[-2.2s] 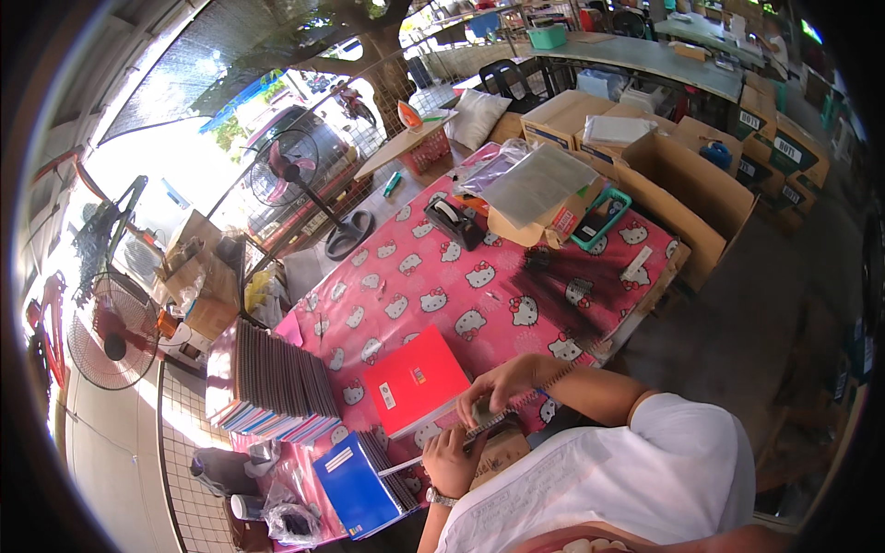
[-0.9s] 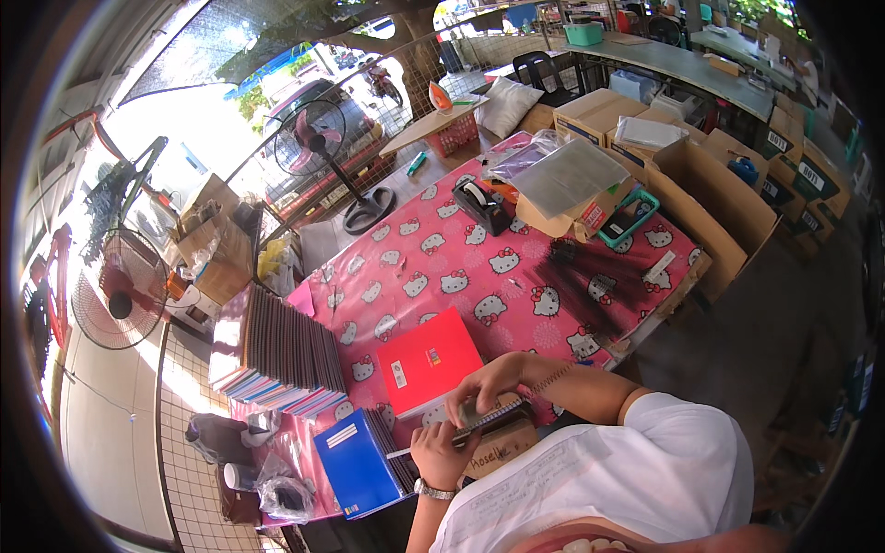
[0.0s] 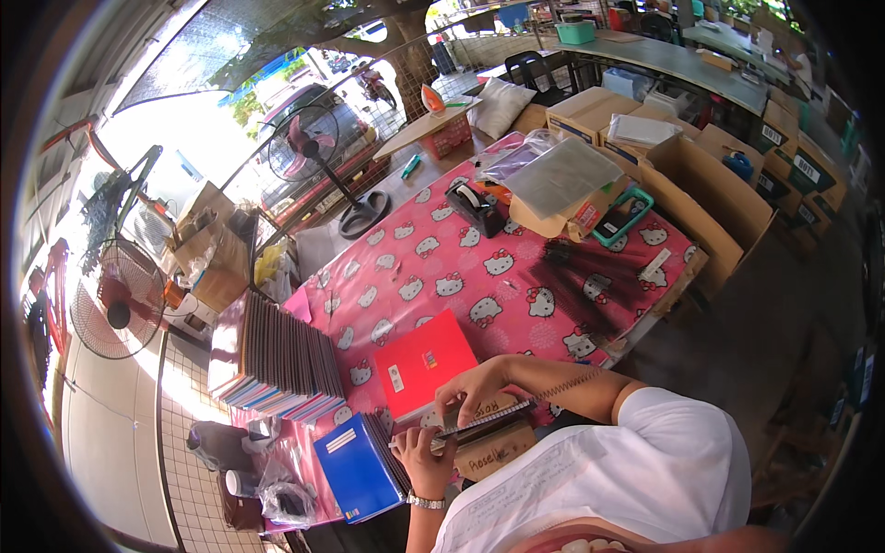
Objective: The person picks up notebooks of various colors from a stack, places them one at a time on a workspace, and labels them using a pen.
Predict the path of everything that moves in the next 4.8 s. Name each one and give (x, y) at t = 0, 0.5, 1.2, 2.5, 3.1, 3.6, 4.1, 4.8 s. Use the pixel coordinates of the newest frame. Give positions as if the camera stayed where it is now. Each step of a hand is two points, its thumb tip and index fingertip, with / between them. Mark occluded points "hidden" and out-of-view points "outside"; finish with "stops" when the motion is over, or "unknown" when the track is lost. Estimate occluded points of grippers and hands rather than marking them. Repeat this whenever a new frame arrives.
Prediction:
green notebook: (467, 429) (471, 432) (472, 429) (478, 405) (474, 406) (476, 395) (417, 409) (357, 468)
blue-handled pliers: (581, 364) (581, 364) (581, 364) hidden (578, 325) (421, 438) (461, 446) (550, 366)
curved gray rubber pad: (452, 413) (456, 413) (440, 416) (523, 337) stops
black spiral coil: (530, 402) (515, 407) (498, 416) (461, 391) (466, 383) (463, 373) (420, 381) (390, 452)
left hand: (451, 440)/(436, 433) (450, 442)/(434, 435) (430, 441)/(417, 431) (402, 424)/(406, 427) (405, 425)/(403, 422) (417, 421)/(413, 412) (381, 441)/(376, 439) (341, 513)/(338, 517)
right hand: (463, 423)/(448, 426) (462, 421)/(441, 427) (448, 430)/(428, 430) (551, 396)/(547, 361) (566, 312)/(573, 282) (432, 438)/(422, 416) (449, 430)/(443, 415) (557, 369)/(553, 353)

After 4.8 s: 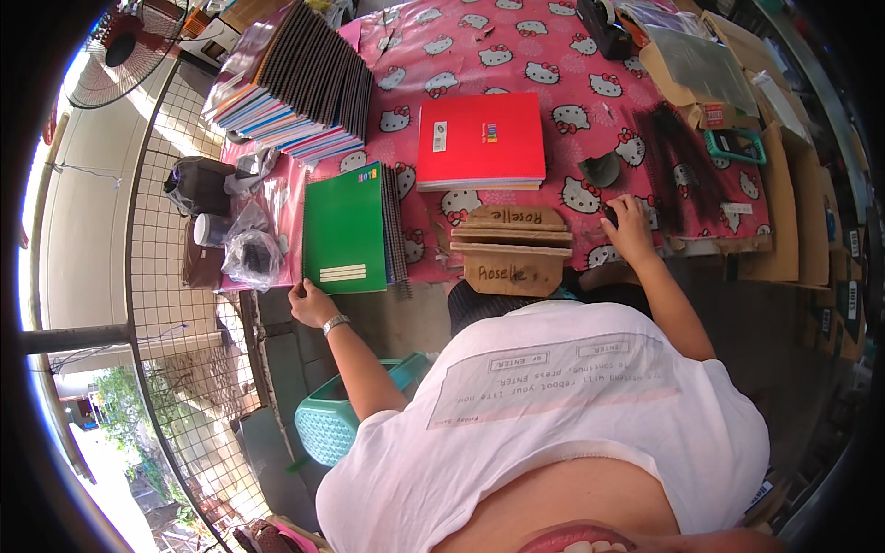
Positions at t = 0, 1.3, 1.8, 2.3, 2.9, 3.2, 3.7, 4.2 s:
red notebook: (481, 138) (481, 138) (486, 132) (483, 131) (475, 125) (475, 124) (479, 124) (472, 117)
left hand: (306, 281)/(301, 286) (396, 194)/(376, 173) (482, 183)/(489, 156) (482, 173)/(489, 160) (477, 147)/(475, 140) (474, 148)/(470, 144) (477, 160)/(475, 146) (480, 140)/(478, 130)
right hand: (604, 222)/(610, 203) (665, 168)/(674, 162) (682, 154)/(687, 148) (678, 155)/(676, 143) (542, 173)/(539, 160) (530, 173)/(529, 163) (536, 152)/(529, 147) (541, 132)/(534, 124)

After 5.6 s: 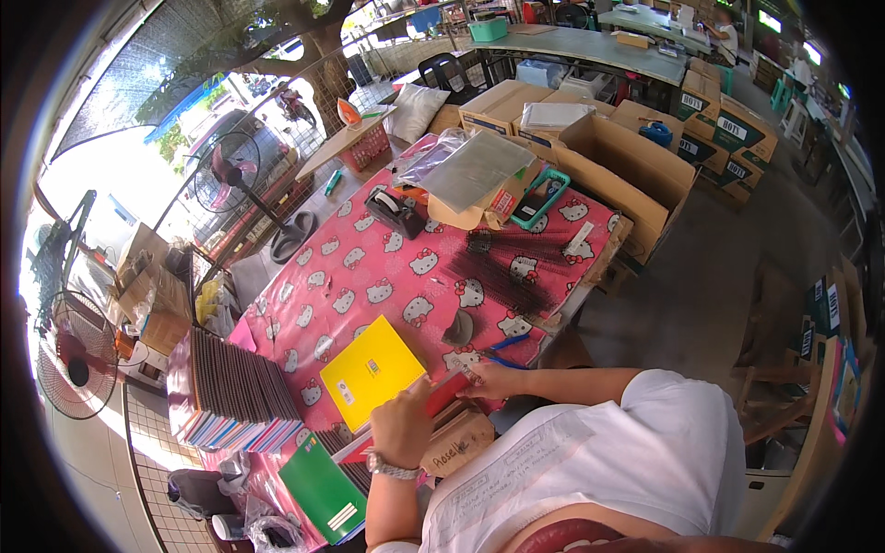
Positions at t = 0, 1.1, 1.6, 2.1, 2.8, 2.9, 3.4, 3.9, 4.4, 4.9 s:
red notebook: (437, 400) (399, 437) (393, 437) (392, 436) (391, 442) (392, 442) (392, 443) (393, 443) (395, 443) (401, 434)
left hand: (420, 401)/(422, 393) (447, 398)/(436, 396) (444, 399)/(439, 395) (446, 398)/(440, 398) (446, 399)/(440, 402) (447, 398)/(441, 402) (448, 398)/(441, 402) (450, 398)/(442, 402) (452, 398)/(444, 398) (457, 396)/(449, 390)
right hand: (460, 397)/(466, 387) (464, 372)/(443, 364) (465, 377)/(453, 380) (466, 382)/(451, 383) (460, 395)/(455, 383) (460, 393)/(455, 381) (460, 391)/(454, 381) (462, 393)/(455, 383) (463, 394)/(461, 386) (459, 385)/(453, 371)

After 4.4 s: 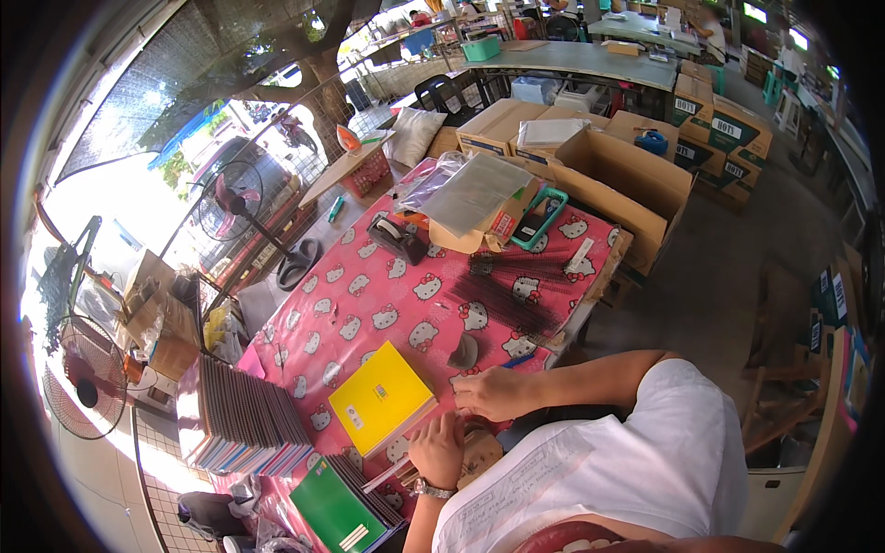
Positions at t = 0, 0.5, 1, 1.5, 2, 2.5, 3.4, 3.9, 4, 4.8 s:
red notebook: (404, 463) (410, 454) (409, 456) (407, 455) (407, 451) (408, 450) (405, 448) (404, 453) (427, 435) (447, 447)
curved gray rubber pad: (463, 351) (463, 351) (463, 351) (461, 360) (464, 361) (465, 363) (464, 363) (454, 395) (451, 402) (465, 412)
left hand: (460, 418)/(451, 418) (464, 416)/(456, 410) (463, 418)/(453, 409) (463, 416)/(455, 412) (462, 417)/(452, 416) (461, 419)/(454, 417) (456, 425)/(453, 417) (447, 427)/(432, 435) (448, 427)/(434, 436) (461, 443)/(443, 444)
right hand: (470, 413)/(468, 406) (466, 405)/(459, 392) (462, 397)/(452, 393) (464, 379)/(449, 355) (468, 378)/(452, 358) (467, 377)/(452, 356) (468, 377)/(452, 357) (464, 397)/(442, 405) (464, 404)/(445, 410) (477, 423)/(450, 430)

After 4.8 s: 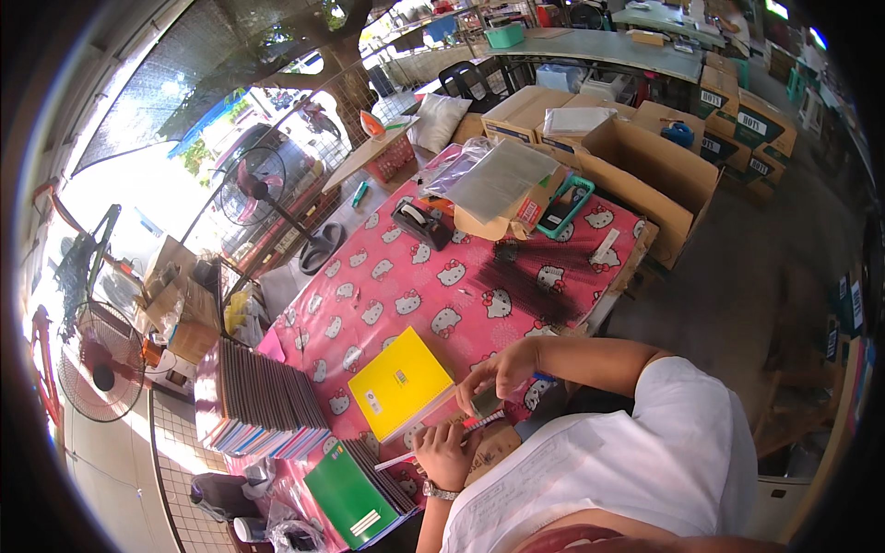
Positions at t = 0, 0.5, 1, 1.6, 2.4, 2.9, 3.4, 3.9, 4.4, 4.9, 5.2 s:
red notebook: (463, 434) (460, 431) (461, 427) (447, 429) (449, 432) (447, 444) (444, 438) (470, 429) stops
curved gray rubber pad: (484, 400) (470, 409) (463, 407) (445, 409) (441, 410) (420, 435) (417, 420) (434, 429) (430, 430) (420, 425) (427, 429)
black spiral coil: (542, 362) (555, 362) (568, 362) (520, 372) (503, 392) (496, 403) (495, 401) (517, 403) (502, 418) (504, 408) (498, 414)
left hand: (478, 430)/(460, 431) (477, 425)/(458, 425) (474, 425)/(452, 424) (448, 434)/(432, 433) (442, 443)/(432, 438) (439, 448)/(422, 448) (429, 453)/(410, 449) (434, 453)/(422, 443) stops
right hand: (496, 411)/(468, 416) (488, 415)/(467, 417) (482, 416)/(456, 413) (461, 420)/(437, 420) (453, 418)/(431, 426) (447, 437)/(425, 443) (435, 434)/(417, 433) (451, 440)/(430, 436) (446, 453)/(424, 447) (437, 438)/(424, 440) (440, 440)/(422, 438)

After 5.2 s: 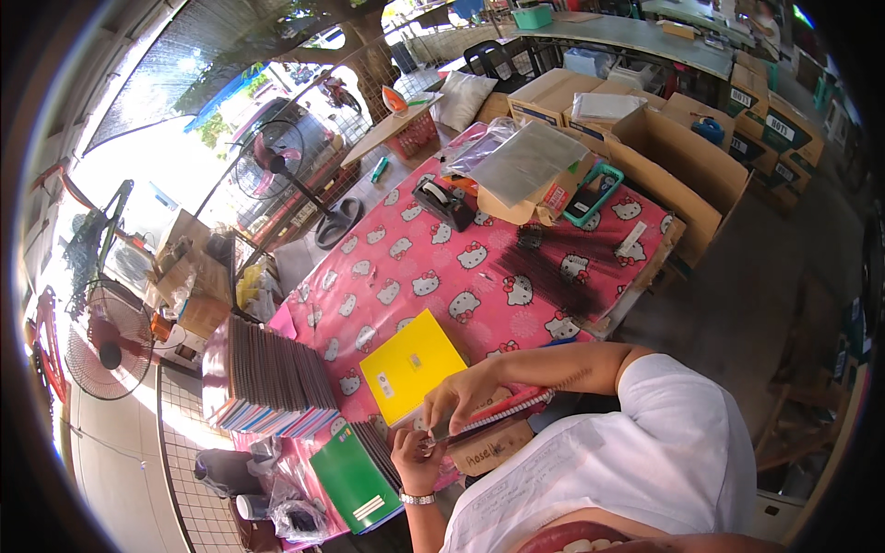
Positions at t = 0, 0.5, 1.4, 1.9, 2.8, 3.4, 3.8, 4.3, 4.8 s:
red notebook: (487, 415) (479, 416) (480, 406) (470, 399) (486, 383) (300, 497) (364, 478) (358, 476) (358, 474)
blue-handled pliers: (559, 343) hidden hidden (572, 256) (440, 437) (526, 342) (555, 366) hidden hidden
curved gray rubber pad: (441, 422) (448, 403) (492, 319) stops
black spiral coil: (514, 408) (503, 405) (464, 403) (459, 390) (458, 368) (303, 507) (381, 466) stops
left hand: (444, 441)/(429, 434) (439, 438)/(427, 434) (400, 439)/(404, 439) (414, 437)/(411, 441) (421, 425)/(416, 416) (273, 513)/(271, 510) (339, 421)/(329, 409) (355, 472)/(331, 468) (352, 473)/(329, 472)
right hand: (453, 432)/(435, 427) (458, 413)/(440, 403) (548, 375)/(542, 350) (592, 232)/(565, 210) (440, 445)/(426, 427) (529, 353)/(515, 330) (500, 354)/(483, 337) (459, 377)/(451, 370) (453, 375)/(453, 369)

